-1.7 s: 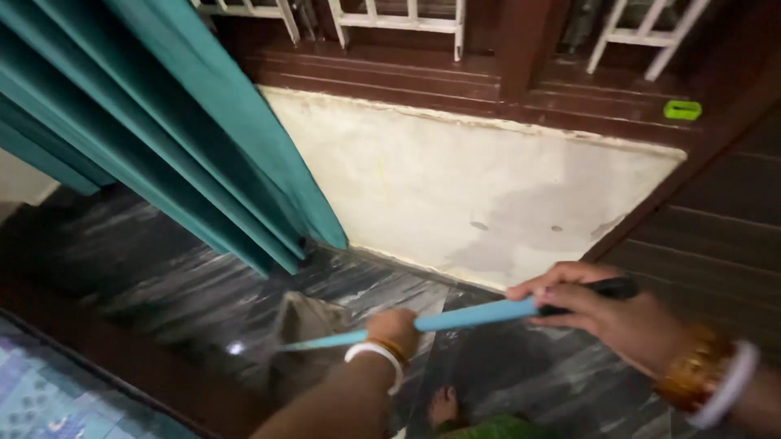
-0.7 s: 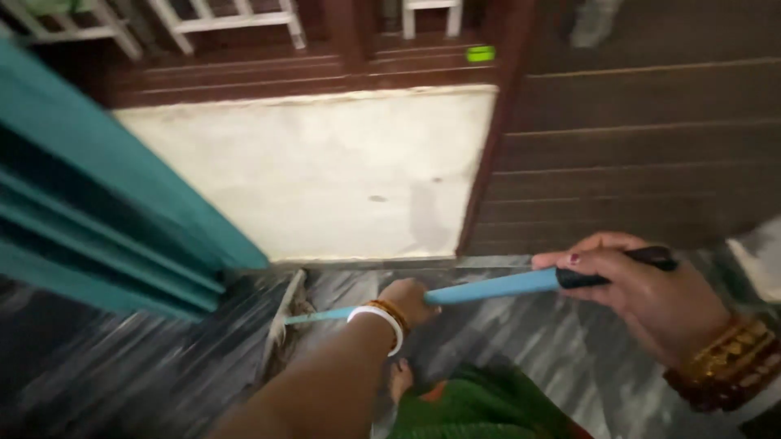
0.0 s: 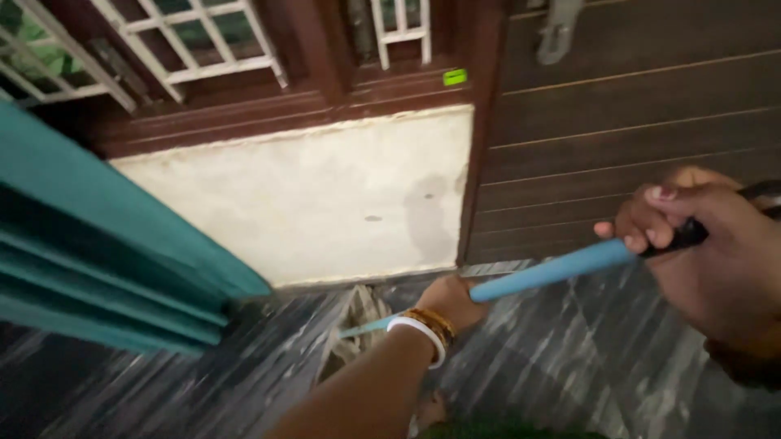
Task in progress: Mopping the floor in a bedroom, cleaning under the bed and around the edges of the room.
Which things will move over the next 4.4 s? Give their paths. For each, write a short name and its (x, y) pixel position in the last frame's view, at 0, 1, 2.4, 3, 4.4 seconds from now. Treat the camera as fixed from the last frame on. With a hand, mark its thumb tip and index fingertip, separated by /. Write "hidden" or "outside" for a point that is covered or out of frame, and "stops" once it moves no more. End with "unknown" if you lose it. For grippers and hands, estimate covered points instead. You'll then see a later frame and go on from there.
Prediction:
blue-handled mop with cloth head: (482, 291) (550, 343) (537, 343) (771, 296) (592, 260)
left hand: (483, 308)/(479, 299) (526, 355)/(514, 352) (515, 341)/(506, 343) (720, 304)/(708, 305) (544, 282)/(533, 286)
right hand: (660, 183)/(676, 211) outside (730, 241)/(735, 281) outside (754, 182)/(747, 192)

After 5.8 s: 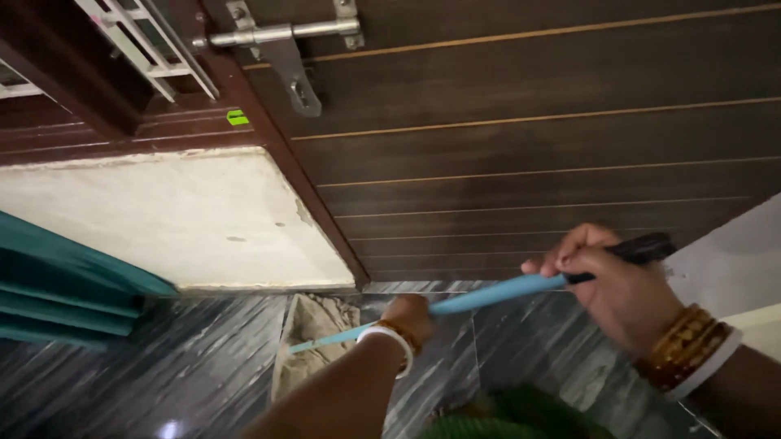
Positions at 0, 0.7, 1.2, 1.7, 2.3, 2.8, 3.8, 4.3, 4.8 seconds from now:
blue-handled mop with cloth head: (444, 307) (723, 318) (688, 297) (640, 284) outside outside outside outside outside
left hand: (424, 323)/(421, 322) (666, 334)/(647, 326) (631, 311)/(611, 310) (593, 302)/(574, 297) outside (761, 332)/(726, 317) outside outside outside/(773, 355)
right hand: (569, 254)/(570, 257) outside outside outside outside outside outside outside outside

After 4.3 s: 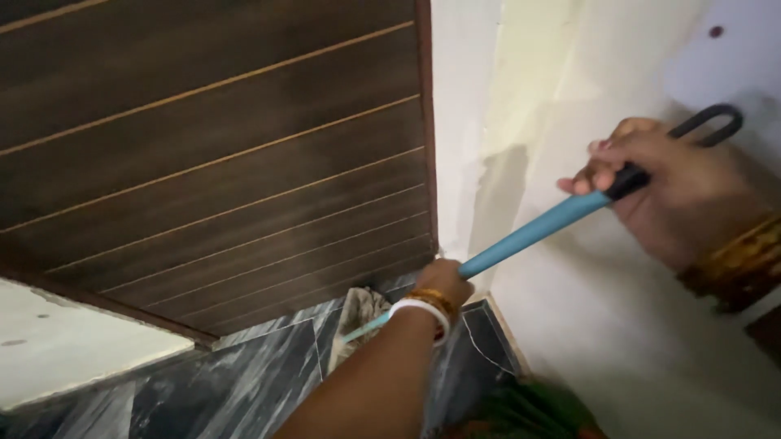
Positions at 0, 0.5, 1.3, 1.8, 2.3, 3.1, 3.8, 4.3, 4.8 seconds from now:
blue-handled mop with cloth head: (472, 267) (381, 293) (571, 329) (606, 434) outside outside outside outside outside
left hand: (470, 286)/(465, 279) (387, 308)/(388, 305) (546, 332)/(546, 326) (557, 406)/(558, 390) outside outside outside outside outside
right hand: (611, 139)/(616, 158) (465, 204)/(472, 218) outside outside outside outside outside outside unknown

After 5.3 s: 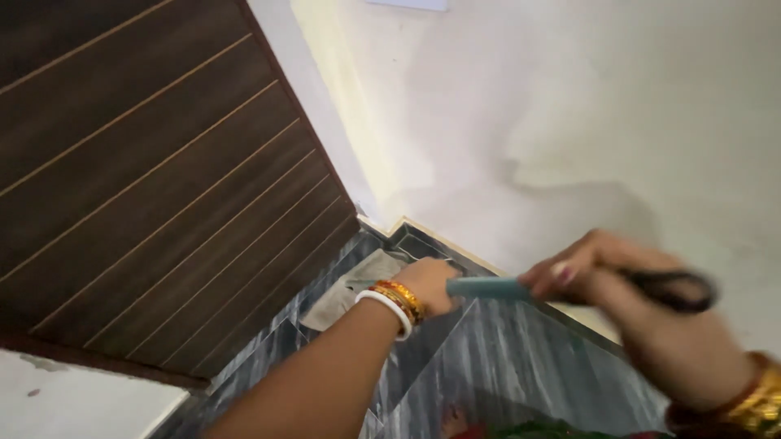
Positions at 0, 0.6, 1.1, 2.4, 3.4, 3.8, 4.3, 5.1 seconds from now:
blue-handled mop with cloth head: (464, 288) (383, 250) (386, 270) (494, 280) (609, 337) outside (686, 325) outside
left hand: (456, 302)/(451, 294) (394, 267)/(391, 263) (391, 286)/(388, 278) (479, 284)/(479, 284) (573, 336)/(567, 332) outside (658, 342)/(649, 337) (744, 435)/(721, 421)
right hand: (572, 271)/(563, 289) (423, 220)/(413, 238) (425, 258)/(423, 286) (584, 277)/(577, 309) outside outside outside outside

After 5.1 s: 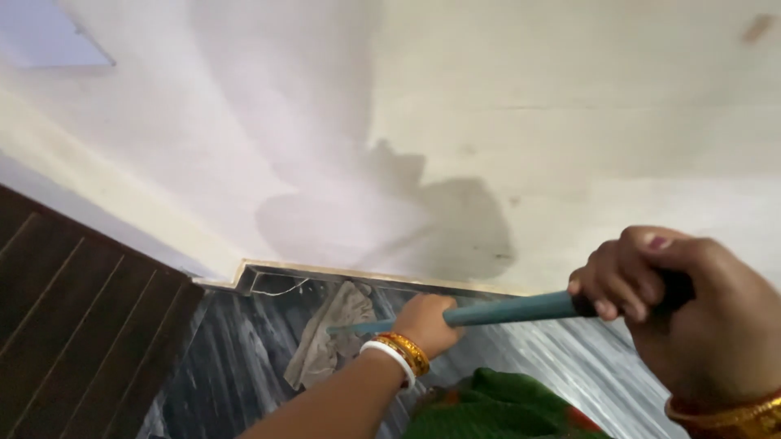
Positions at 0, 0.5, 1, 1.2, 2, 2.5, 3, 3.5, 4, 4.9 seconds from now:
blue-handled mop with cloth head: (461, 317) (647, 368) (509, 353) (459, 330) (694, 357) outside (644, 324) (653, 341) outside outside
left hand: (463, 329)/(451, 326) (618, 368)/(605, 367) (486, 356)/(482, 354) (445, 337)/(442, 334) (623, 361)/(612, 355) outside (590, 336)/(579, 327) (582, 347)/(573, 343) outside (694, 377)/(677, 372)
right hand: (654, 236)/(664, 288) outside (717, 329)/(732, 375) (618, 295)/(623, 333) outside outside outside outside outside outside

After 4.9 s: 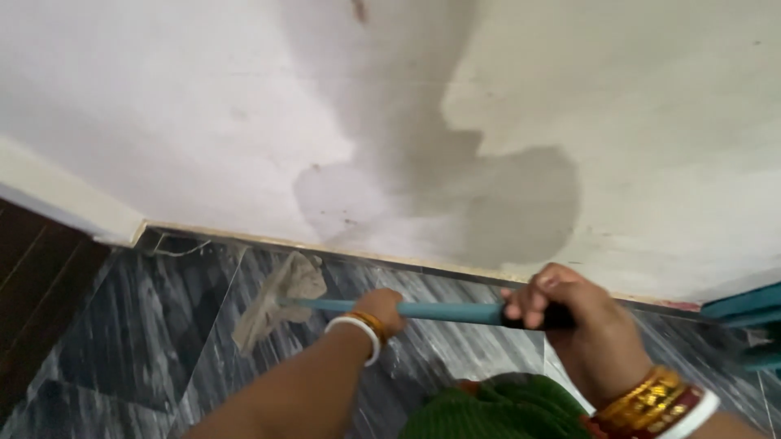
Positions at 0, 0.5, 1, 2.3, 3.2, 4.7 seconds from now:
blue-handled mop with cloth head: (415, 311) (477, 317) outside (713, 379) outside outside
left hand: (402, 319)/(397, 316) (446, 322)/(443, 324) (756, 390)/(742, 375) (622, 371)/(611, 364) outside outside
right hand: (552, 275)/(542, 301) (664, 272)/(663, 307) outside outside unknown

